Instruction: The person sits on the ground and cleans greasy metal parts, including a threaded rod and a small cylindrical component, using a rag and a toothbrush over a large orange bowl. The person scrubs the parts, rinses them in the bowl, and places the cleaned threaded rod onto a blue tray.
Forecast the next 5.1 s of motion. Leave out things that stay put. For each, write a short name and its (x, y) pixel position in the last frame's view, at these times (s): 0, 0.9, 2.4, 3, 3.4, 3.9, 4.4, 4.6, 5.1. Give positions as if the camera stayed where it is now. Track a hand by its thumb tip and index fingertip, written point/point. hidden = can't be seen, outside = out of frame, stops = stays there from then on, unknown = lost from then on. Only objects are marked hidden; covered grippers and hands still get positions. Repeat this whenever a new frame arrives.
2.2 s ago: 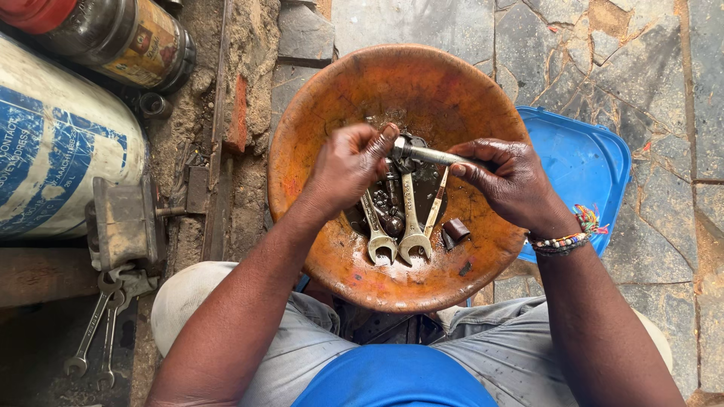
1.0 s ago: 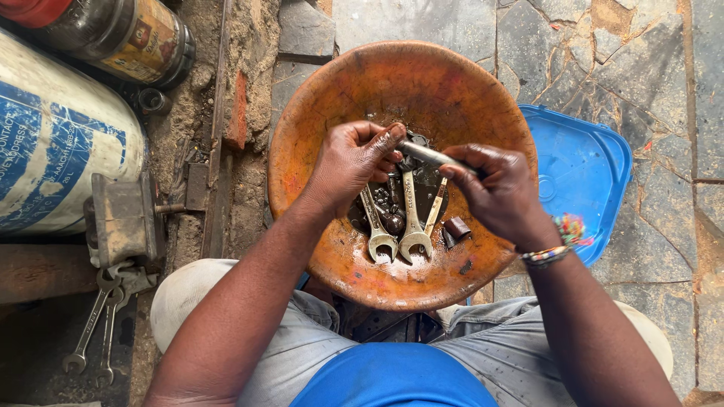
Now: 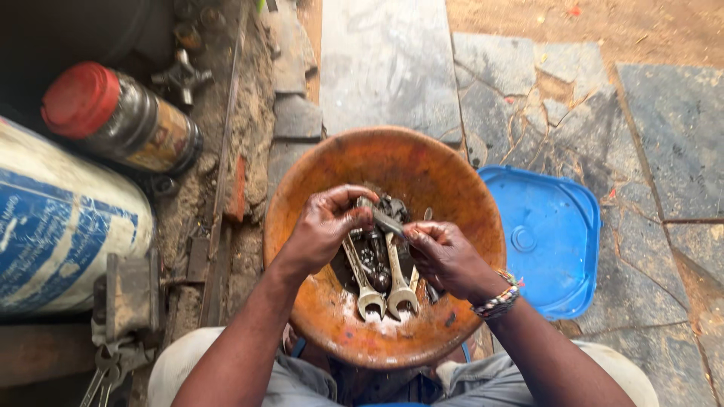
metal bolt with castle nut: (391, 224) (411, 238) (399, 230) (408, 240) (410, 233) (397, 229) (404, 237) (401, 229) (404, 236)
left hand: (371, 212)/(377, 203) (393, 244)/(392, 243) (381, 234)/(377, 216) (379, 251)/(378, 243) (383, 252)/(383, 224) (369, 226)/(378, 210) (386, 247)/(381, 237) (387, 233)/(381, 215) (387, 248)/(383, 230)
right hand: (405, 232)/(396, 244) (422, 245)/(426, 236) (408, 234)/(408, 237) (413, 246)/(423, 239) (413, 239)/(429, 237) (405, 228)/(419, 248) (412, 242)/(427, 241) (410, 231)/(418, 235) (411, 242)/(424, 241)

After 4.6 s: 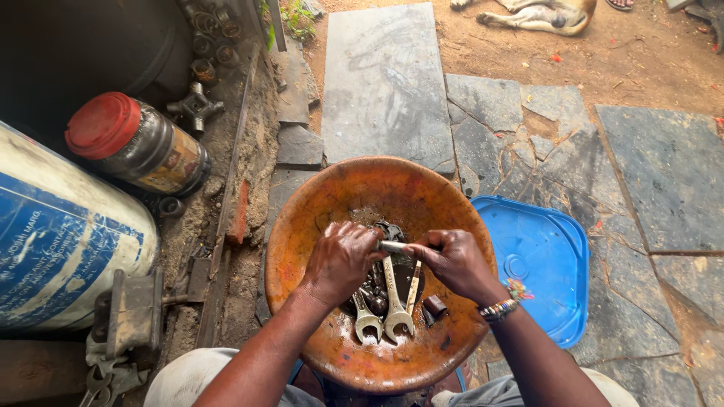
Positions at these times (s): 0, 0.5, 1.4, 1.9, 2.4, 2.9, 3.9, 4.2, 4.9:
metal bolt with castle nut: (398, 246) (401, 254) (401, 250) (404, 242) (407, 239) (409, 238) (378, 247) (378, 248) (385, 247)
left hand: (385, 250)/(379, 233) (384, 265)/(381, 247) (385, 252)/(381, 236) (385, 255)/(383, 231) (383, 250)/(380, 226) (384, 250)/(383, 227) (365, 229)/(372, 225) (368, 229)/(375, 223) (372, 234)/(365, 234)
right hand: (407, 249)/(414, 253) (408, 259)/(420, 259) (411, 251)/(412, 253) (414, 251)/(414, 248) (414, 251)/(419, 241) (416, 250)/(422, 240) (374, 259)/(376, 251) (374, 261)/(373, 263) (379, 253)/(382, 261)

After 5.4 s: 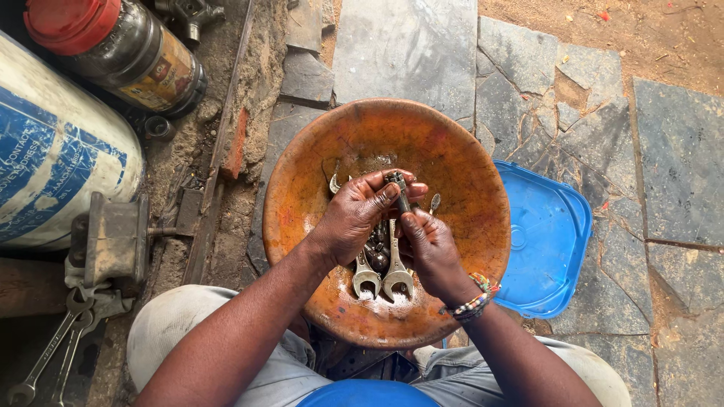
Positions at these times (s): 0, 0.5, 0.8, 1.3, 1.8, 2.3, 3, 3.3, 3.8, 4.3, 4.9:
left hand: (394, 188)/(410, 178) (401, 190)/(404, 183) (398, 191)/(403, 170) (395, 186)/(405, 176) (400, 190)/(393, 190) (397, 186)/(405, 177) (396, 188)/(403, 170) (396, 188)/(400, 178) (400, 189)/(400, 184) (397, 187)/(400, 182) (401, 192)/(400, 191)
right hand: (408, 218)/(402, 237) (400, 216)/(403, 217) (408, 214)/(401, 225) (405, 216)/(398, 233) (400, 218)/(400, 214) (405, 217)/(397, 223) (404, 217)/(393, 227) (400, 218)/(396, 227) (398, 217)/(397, 218) stops

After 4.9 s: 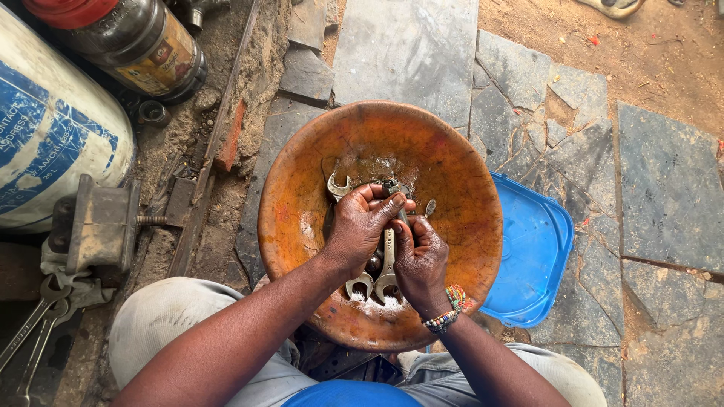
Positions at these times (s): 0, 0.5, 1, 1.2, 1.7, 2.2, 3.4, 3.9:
metal bolt with castle nut: (400, 213) (400, 212) (408, 210) (422, 230) (436, 245) (439, 252) (417, 218) (399, 220)
left hand: (400, 198)/(399, 196) (398, 198)/(400, 199) (412, 215)/(413, 204) (412, 241)/(426, 215) (433, 256)/(443, 230) (428, 264)/(445, 235) (425, 230)/(420, 206) (407, 208)/(406, 208)
right hand: (395, 222)/(390, 227) (393, 224)/(388, 227) (393, 226)/(387, 225) (402, 232)/(405, 213) (416, 225)/(427, 197) (413, 234)/(427, 199) (405, 234)/(404, 221) (388, 235)/(388, 239)

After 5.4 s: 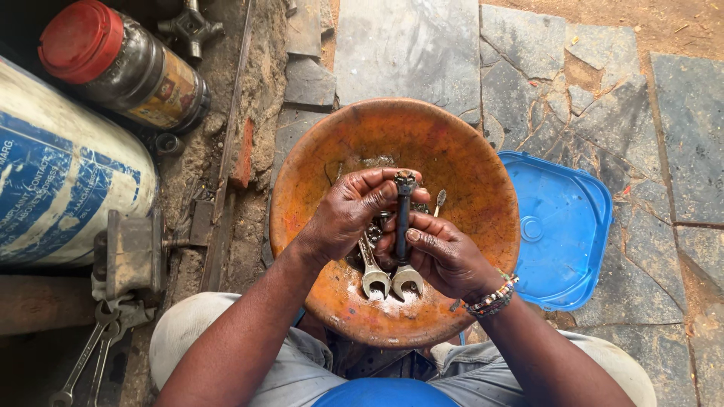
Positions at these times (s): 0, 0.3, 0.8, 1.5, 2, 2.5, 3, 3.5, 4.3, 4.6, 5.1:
metal bolt with castle nut: (403, 218) (403, 219) (400, 222) (404, 211) (408, 199) (411, 210) (411, 201) (408, 202) (411, 212) (406, 212) (414, 211)
left hand: (397, 187)/(417, 176) (399, 195)/(418, 182) (397, 190)/(410, 183) (398, 185)/(411, 177) (397, 180)/(409, 179) (395, 177)/(418, 163) (397, 175)/(402, 166) (388, 181)/(375, 190) (401, 193)/(411, 180) (396, 190)/(397, 189) (401, 191)/(387, 204)
right hand: (412, 232)/(388, 224) (407, 236)/(389, 228) (406, 238)/(388, 231) (405, 229)/(393, 223) (408, 213)/(398, 219) (426, 211)/(409, 228) (408, 214)/(403, 218) (407, 216)/(415, 214) (418, 223)/(408, 236) (405, 224)/(414, 221) (419, 225)/(429, 216)

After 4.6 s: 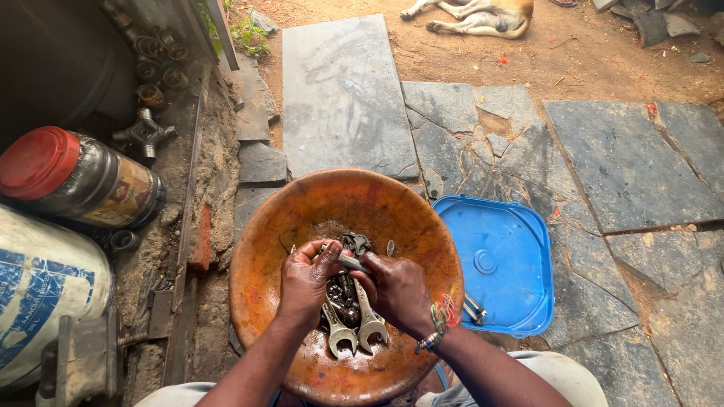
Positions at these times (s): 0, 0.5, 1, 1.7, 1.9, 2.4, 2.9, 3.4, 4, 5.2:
metal bolt with castle nut: (352, 263) (359, 261) (355, 264) (358, 270) (360, 267) (360, 273) (353, 271) (356, 262) (362, 264) (370, 262)
left hand: (337, 245)/(341, 244) (344, 245)/(335, 259) (332, 248)/(332, 256) (347, 259)/(342, 257) (347, 258)/(343, 255) (351, 266)/(348, 259) (343, 256)/(344, 250) (337, 235)/(320, 264) (338, 236)/(336, 261) (344, 246)/(349, 265)
right hand: (352, 275)/(362, 270) (362, 273)/(371, 263) (363, 273)/(368, 262) (361, 289)/(364, 287) (357, 288)/(363, 275) (355, 294)/(369, 275) (358, 292)/(375, 282) (364, 271)/(365, 270) (370, 276)/(371, 261) (381, 272)/(382, 261)

